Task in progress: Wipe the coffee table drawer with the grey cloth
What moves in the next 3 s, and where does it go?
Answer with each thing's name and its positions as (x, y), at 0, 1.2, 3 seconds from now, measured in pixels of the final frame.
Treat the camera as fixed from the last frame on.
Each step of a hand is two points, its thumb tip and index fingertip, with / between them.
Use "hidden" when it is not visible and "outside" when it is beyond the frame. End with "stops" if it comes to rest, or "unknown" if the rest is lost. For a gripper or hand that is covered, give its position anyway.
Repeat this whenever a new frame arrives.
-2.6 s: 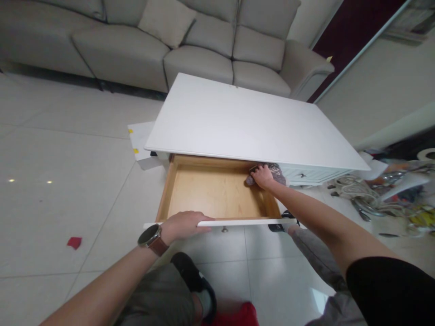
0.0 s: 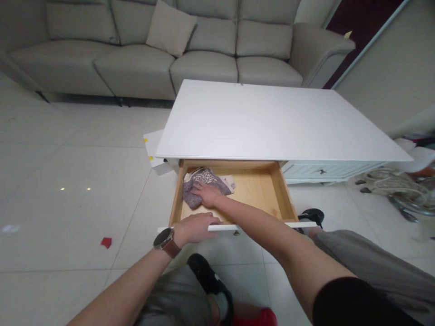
grey patterned cloth: (206, 186) (204, 176) (258, 192)
right hand: (204, 198)/(192, 191) (197, 185)/(191, 173) (272, 200)/(266, 192)

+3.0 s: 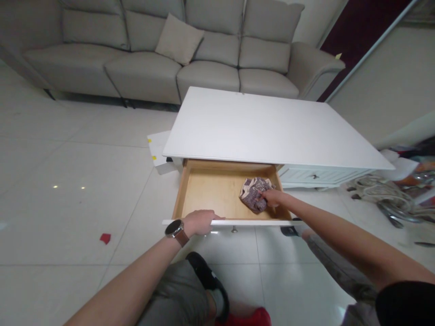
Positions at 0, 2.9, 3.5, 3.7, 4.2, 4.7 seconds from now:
grey patterned cloth: (256, 194) hidden (252, 199) (251, 198) (239, 205) (232, 204)
left hand: (214, 227)/(224, 223) (213, 229)/(225, 221) (213, 228)/(224, 222) (213, 227)/(225, 223) (211, 227)/(216, 224) (212, 225)/(214, 224)

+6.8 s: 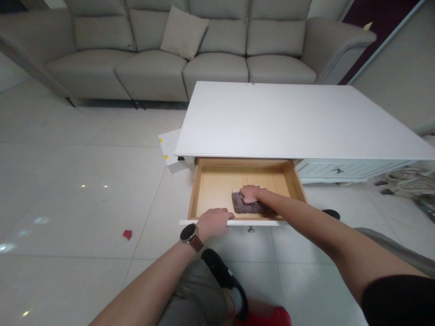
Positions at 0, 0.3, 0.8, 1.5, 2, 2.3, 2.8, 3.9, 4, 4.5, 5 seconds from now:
grey patterned cloth: (249, 202) (266, 191) (248, 191) (220, 188) (268, 177) (260, 180) (220, 178) (259, 195) (261, 208) (205, 213) (249, 209)
left hand: (227, 226)/(231, 224) (226, 226)/(231, 224) (228, 225)/(231, 225) (228, 224)/(231, 223) (229, 225)/(232, 224) (228, 225)/(231, 224) (227, 225)/(234, 222) (229, 226)/(231, 223) (235, 226)/(239, 226) (248, 235)/(252, 238) (253, 237)/(260, 236)
right hand: (246, 203)/(244, 198) (268, 195)/(267, 190) (249, 198)/(247, 195) (218, 205)/(207, 200) (264, 188)/(260, 174) (252, 187)/(253, 177) (219, 188)/(211, 180) (265, 198)/(255, 195) (265, 209)/(255, 207) (202, 216)/(199, 217) (260, 214)/(260, 218)

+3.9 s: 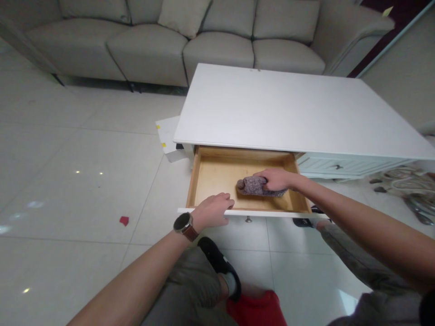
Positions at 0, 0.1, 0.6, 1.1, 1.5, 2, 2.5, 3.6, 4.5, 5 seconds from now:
grey patterned cloth: (259, 187) (260, 199) (203, 202) (248, 200) (203, 203) (261, 196) (304, 192) (304, 211) (208, 212) (205, 213)
left hand: (228, 216)/(230, 213) (234, 215)/(237, 215) (246, 225)/(250, 227) (251, 227)/(257, 225) (251, 227)/(261, 219) (249, 227)/(258, 220) (247, 228)/(258, 225) (189, 215)/(189, 214) (182, 190)/(185, 188) (196, 189)/(196, 187)
right hand: (265, 190)/(255, 187) (264, 200)/(254, 198) (201, 205)/(197, 206) (259, 205)/(259, 209) (208, 202)/(199, 204) (263, 203)/(262, 204) (315, 182)/(309, 185) (303, 221)/(302, 204) (194, 218)/(188, 202) (202, 221)/(189, 208)

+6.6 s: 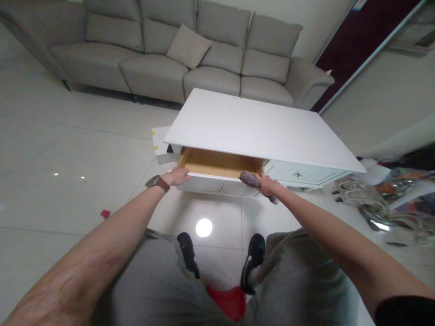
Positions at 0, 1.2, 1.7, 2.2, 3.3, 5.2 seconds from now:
grey patterned cloth: (256, 182) (240, 179) (192, 175) (208, 176) (271, 189) (203, 196)
right hand: (257, 187)/(253, 175) (233, 186)/(237, 173) (185, 173)/(181, 166) (212, 183)/(208, 171) (270, 192)/(272, 191) (203, 192)/(205, 192)

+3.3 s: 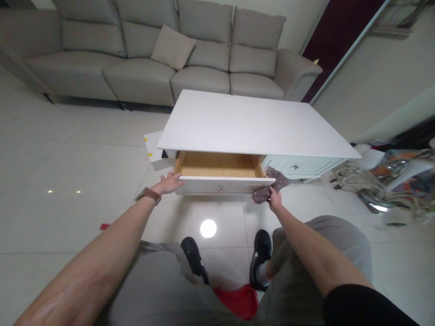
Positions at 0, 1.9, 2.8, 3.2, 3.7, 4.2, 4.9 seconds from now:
grey patterned cloth: (270, 185) (203, 199) (259, 194) (210, 187) (200, 183) (208, 185) (207, 182)
left hand: (185, 181)/(182, 178) (182, 185)/(183, 178) (182, 187)/(184, 179) (183, 181)/(182, 176) (183, 173)/(183, 173) (207, 186)/(211, 171) (220, 187)/(220, 171)
right hand: (270, 188)/(271, 186) (203, 194)/(205, 195) (257, 187)/(259, 184) (208, 179)/(211, 179) (196, 175)/(197, 175) (220, 179)/(218, 177) (246, 186)/(248, 179)

